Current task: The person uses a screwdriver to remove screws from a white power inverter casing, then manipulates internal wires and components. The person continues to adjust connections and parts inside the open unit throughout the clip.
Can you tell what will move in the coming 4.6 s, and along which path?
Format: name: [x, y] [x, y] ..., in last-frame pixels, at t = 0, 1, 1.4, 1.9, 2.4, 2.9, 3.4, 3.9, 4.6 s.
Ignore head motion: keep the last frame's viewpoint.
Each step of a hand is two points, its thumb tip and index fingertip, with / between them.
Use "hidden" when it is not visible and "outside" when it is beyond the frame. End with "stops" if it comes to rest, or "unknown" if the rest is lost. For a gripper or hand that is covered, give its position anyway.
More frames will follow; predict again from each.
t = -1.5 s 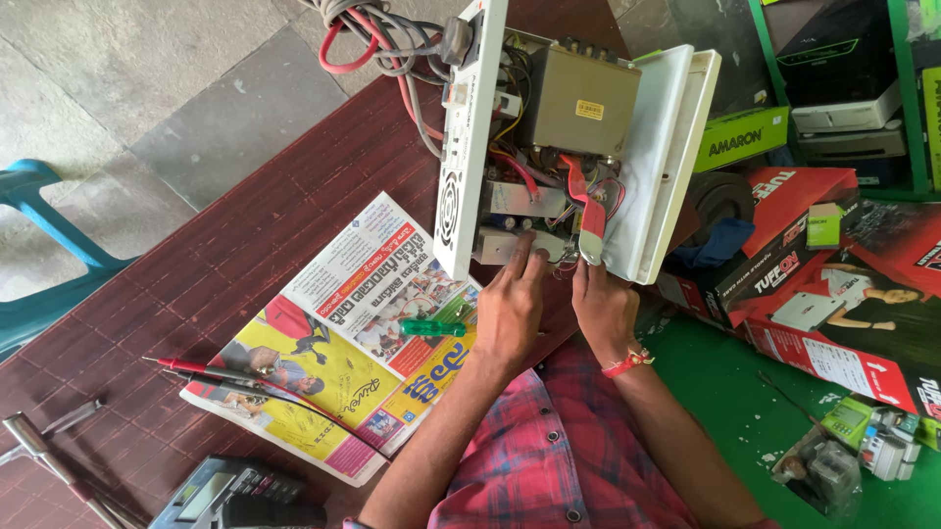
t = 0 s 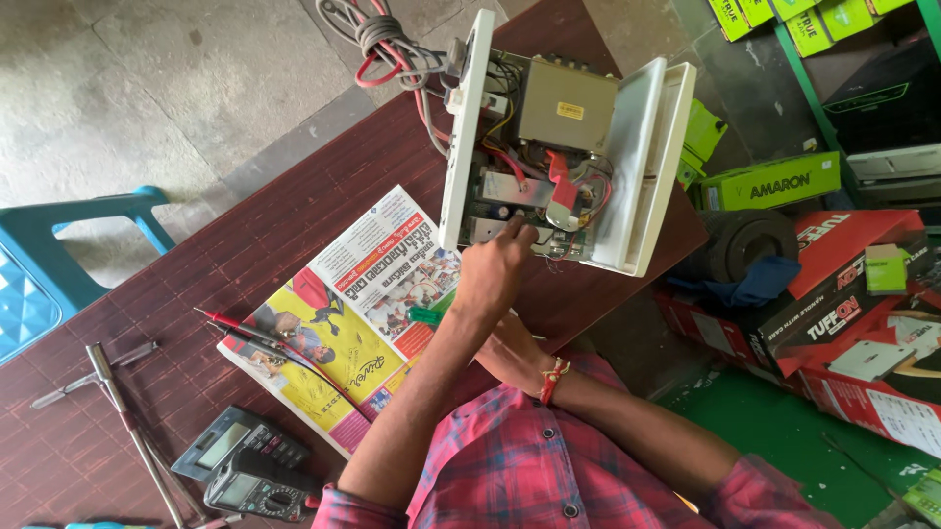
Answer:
green-handled screwdriver with yellow shaft: [438, 319] [648, 279] [636, 270] [630, 267] [631, 263] [619, 260] stops
right hand: [469, 339]/[464, 328] [629, 275]/[639, 263] [621, 266]/[630, 258] [608, 263]/[618, 254] [599, 260]/[610, 249] [599, 261]/[607, 250] [593, 261]/[607, 257] [593, 261]/[613, 254] [600, 259]/[617, 247]

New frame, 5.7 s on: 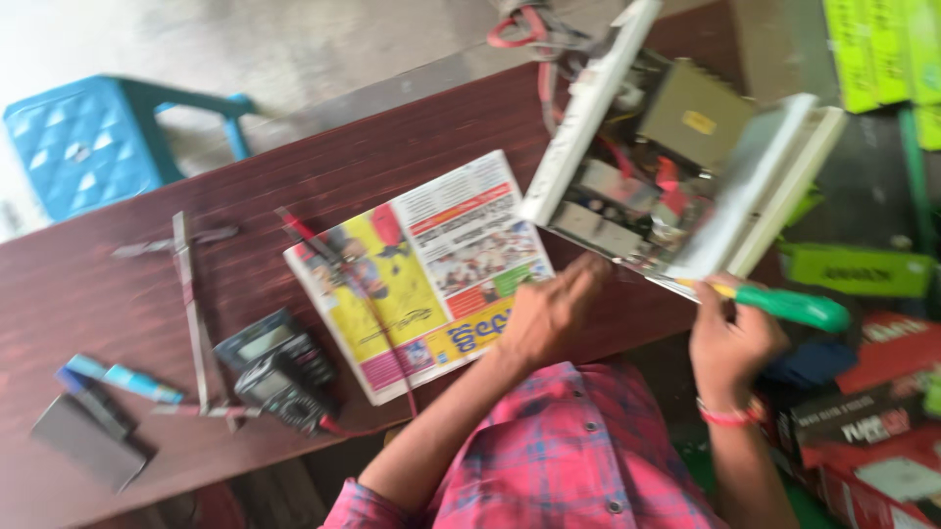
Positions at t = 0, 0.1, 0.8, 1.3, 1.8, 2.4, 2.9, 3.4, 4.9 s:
green-handled screwdriver with yellow shaft: [747, 295] [727, 311] [497, 270] [494, 277] stops
left hand: [584, 292]/[600, 270] [551, 320]/[556, 303] [301, 302]/[292, 289] [307, 289]/[305, 279] [320, 279]/[320, 272] [495, 318]/[497, 306] [527, 341]/[543, 309] [526, 332]/[545, 299] [543, 240]/[556, 198]
right hand: [695, 275]/[710, 281] [678, 287]/[684, 290] [498, 296]/[511, 285] [496, 300]/[508, 289] [506, 305]/[520, 293] [511, 313]/[505, 307] [546, 322]/[540, 334] [553, 301]/[545, 309] [593, 131]/[599, 128]

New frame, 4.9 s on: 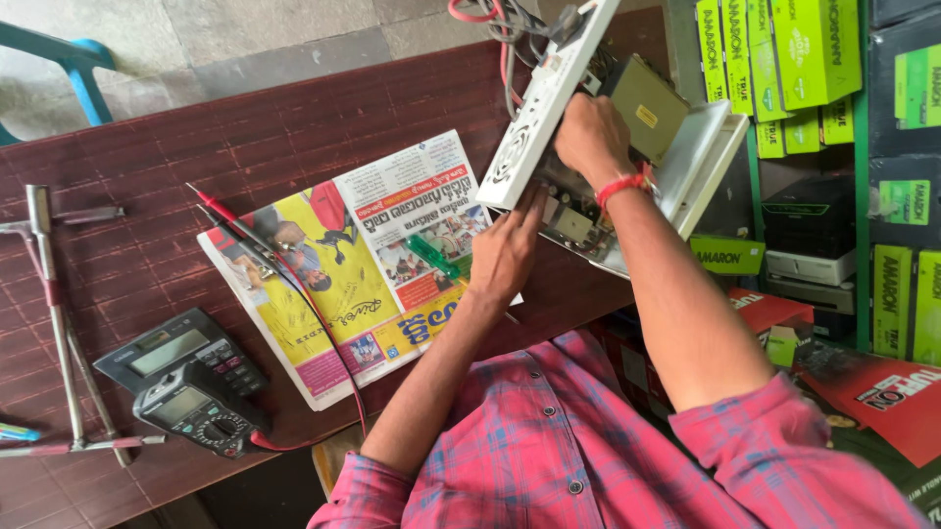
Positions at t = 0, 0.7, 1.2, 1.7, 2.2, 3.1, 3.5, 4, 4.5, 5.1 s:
left hand: [523, 229]/[541, 187] [516, 230]/[541, 188] [517, 225]/[541, 193] [515, 223]/[541, 194] [516, 221]/[539, 193] [514, 220]/[541, 193] [516, 220]/[541, 193] [516, 217]/[540, 189] [514, 221]/[543, 187] [410, 310]/[398, 300]
right hand: [562, 123]/[566, 121] [560, 134]/[560, 114] [572, 133]/[563, 110] [570, 127]/[564, 111] [567, 125]/[565, 109] [565, 121]/[564, 108] [565, 126]/[562, 107] [559, 123]/[562, 110] [558, 127]/[564, 131] [446, 295]/[455, 268]

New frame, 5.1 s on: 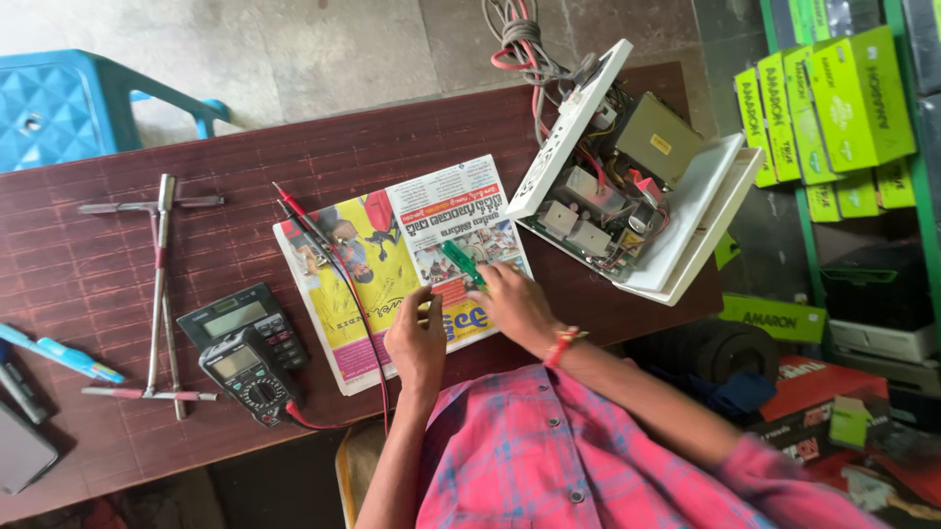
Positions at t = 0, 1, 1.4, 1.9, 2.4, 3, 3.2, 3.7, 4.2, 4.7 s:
green-handled screwdriver with yellow shaft: [476, 278] [662, 171] [622, 151] stops
left hand: [438, 298]/[429, 289] [639, 239]/[616, 180] [621, 205]/[596, 160] [614, 205]/[593, 162] stops
right hand: [472, 294]/[482, 271] [667, 171]/[723, 155] [620, 158]/[661, 131] [617, 158]/[656, 132] [615, 159]/[653, 134] [608, 160]/[642, 130] [608, 160]/[646, 132] stops

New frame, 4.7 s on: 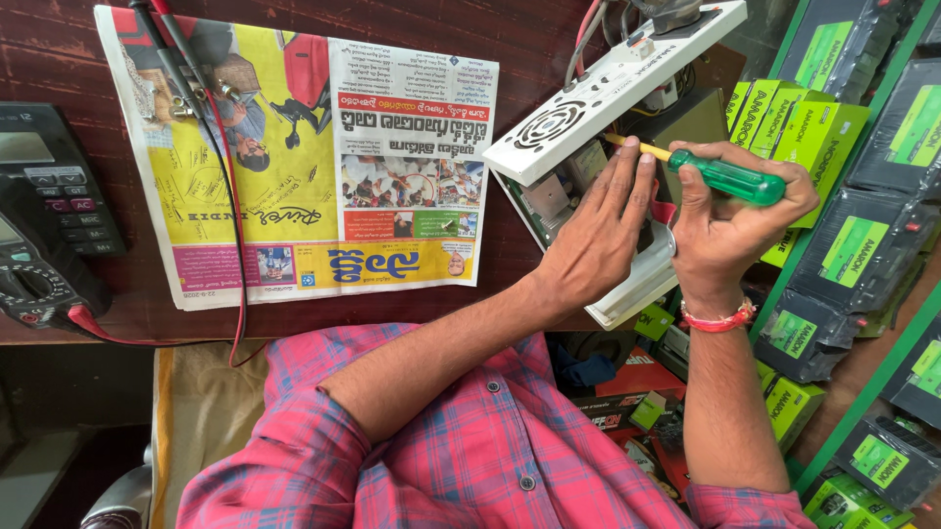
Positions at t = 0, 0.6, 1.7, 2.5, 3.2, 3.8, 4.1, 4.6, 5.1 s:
green-handled screwdriver with yellow shaft: [679, 160] [683, 160] [677, 157] [673, 156] [659, 161] stops
left hand: [626, 217]/[643, 154] [624, 219]/[646, 155] [622, 216]/[641, 152] [619, 207]/[637, 144] [633, 178]/[647, 130] [635, 181]/[647, 131] [633, 179]/[646, 130] [630, 176]/[644, 126] [629, 177]/[642, 123]
right hand: [682, 164]/[752, 168] [691, 162]/[756, 174] [681, 160]/[749, 167] [679, 155]/[749, 161] [698, 186]/[716, 172] [715, 195]/[733, 188] [703, 208]/[741, 179] [724, 209]/[752, 179] [722, 193]/[745, 178]

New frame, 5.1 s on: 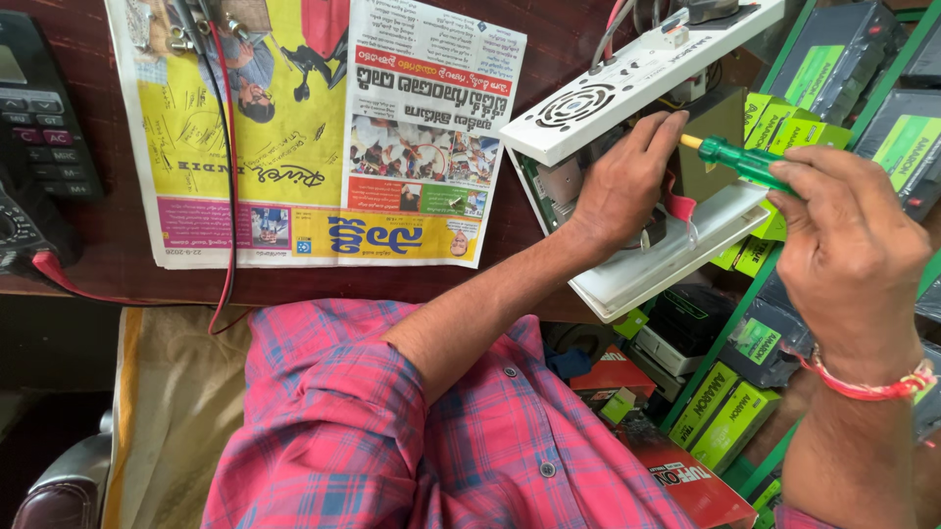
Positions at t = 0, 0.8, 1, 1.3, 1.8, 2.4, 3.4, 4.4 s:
green-handled screwdriver with yellow shaft: [709, 148] [713, 152] [717, 149] [708, 145] [706, 150] [735, 130] [728, 145] [727, 142]
left hand: [656, 167]/[679, 111] [656, 168]/[680, 115] [659, 164]/[682, 110] [666, 153]/[692, 105] [668, 157]/[694, 110] [673, 157]/[707, 99] [670, 169]/[699, 101] [663, 164]/[696, 102]
right hand: [767, 186]/[797, 172] [795, 182]/[813, 163] [799, 182]/[817, 161] [792, 181]/[820, 158] [774, 169]/[802, 155] [798, 192]/[812, 153] [762, 209]/[843, 159] [798, 165]/[845, 183]

